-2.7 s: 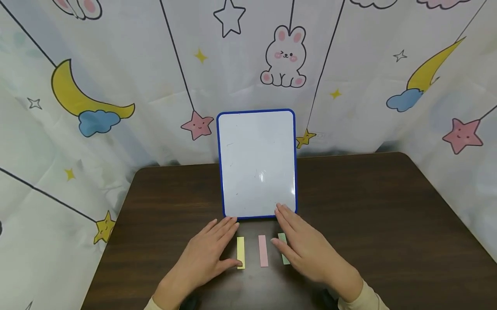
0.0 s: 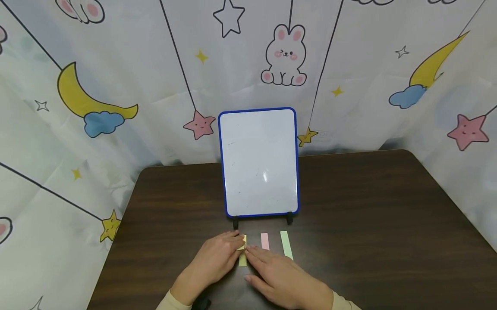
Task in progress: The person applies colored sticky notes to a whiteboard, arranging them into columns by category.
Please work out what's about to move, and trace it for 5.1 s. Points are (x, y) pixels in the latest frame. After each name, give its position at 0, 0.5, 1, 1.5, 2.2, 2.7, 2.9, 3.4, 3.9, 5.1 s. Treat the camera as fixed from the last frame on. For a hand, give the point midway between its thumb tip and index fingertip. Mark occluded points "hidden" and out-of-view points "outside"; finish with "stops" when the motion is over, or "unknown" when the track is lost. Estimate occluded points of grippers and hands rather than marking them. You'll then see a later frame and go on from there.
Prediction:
yellow sticky note strip: (243, 245) (245, 241) (244, 242) (243, 244) (240, 239) (238, 226) (237, 217) (236, 201) (232, 182) (233, 157)
left hand: (245, 247) (247, 246) (248, 247) (246, 246) (244, 241) (241, 226) (239, 218) (237, 200) (233, 182) (233, 155)

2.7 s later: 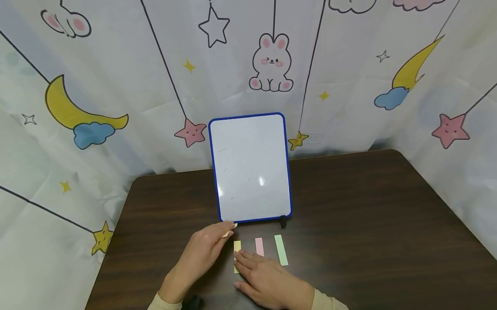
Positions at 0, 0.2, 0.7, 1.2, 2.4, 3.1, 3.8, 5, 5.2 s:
yellow sticky note strip: (230, 231) (229, 222) (227, 206) (224, 188) (223, 162) stops
left hand: (234, 231) (231, 223) (228, 205) (224, 188) (223, 161) (228, 163) stops
right hand: (235, 275) (235, 275) (235, 275) (235, 275) (236, 275) (236, 275) (235, 273) (257, 202) (261, 198)

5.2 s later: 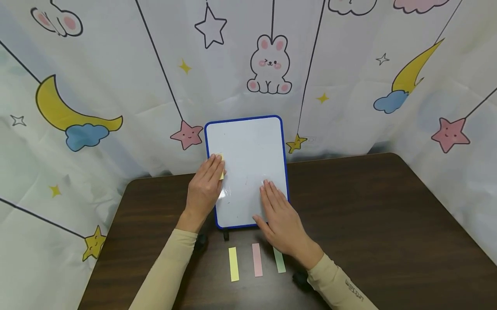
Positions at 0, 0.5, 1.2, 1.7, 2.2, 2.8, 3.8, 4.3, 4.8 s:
left hand: (224, 167) (225, 168) (228, 169) (229, 174) (228, 183) (228, 184) (229, 195) (231, 224) (235, 258)
right hand: (259, 202) (265, 197) (265, 197) (265, 198) (265, 199) (266, 198) (263, 201) (261, 225) (254, 244)

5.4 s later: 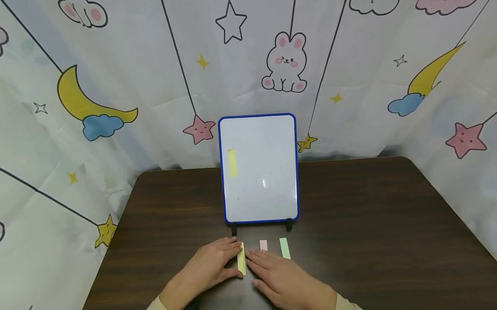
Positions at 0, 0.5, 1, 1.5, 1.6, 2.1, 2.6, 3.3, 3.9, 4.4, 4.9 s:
yellow sticky note strip: (241, 259) (241, 259) (241, 257) (241, 256) (241, 256) (241, 251) (242, 250) (242, 249) (239, 242) (240, 237) (240, 226)
left hand: (244, 262) (244, 261) (243, 257) (245, 257) (244, 259) (244, 254) (245, 255) (245, 255) (243, 243) (243, 238) (243, 225)

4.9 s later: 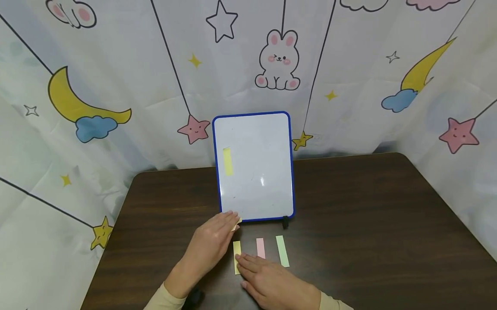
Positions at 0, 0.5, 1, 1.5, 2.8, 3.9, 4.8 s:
yellow sticky note strip: (236, 225) (231, 203) (230, 198) (230, 192) (231, 195) stops
left hand: (238, 224) (231, 203) (230, 198) (232, 193) (234, 197) (235, 198) (236, 200)
right hand: (239, 277) (239, 277) (239, 277) (240, 276) (241, 275) (272, 218) (281, 210)

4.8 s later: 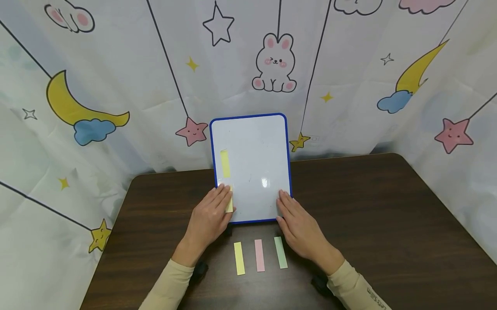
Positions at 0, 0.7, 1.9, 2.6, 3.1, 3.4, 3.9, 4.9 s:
right hand: (279, 211) (279, 211) (279, 210) (280, 209) (276, 220) (272, 227) (268, 242) (264, 264)

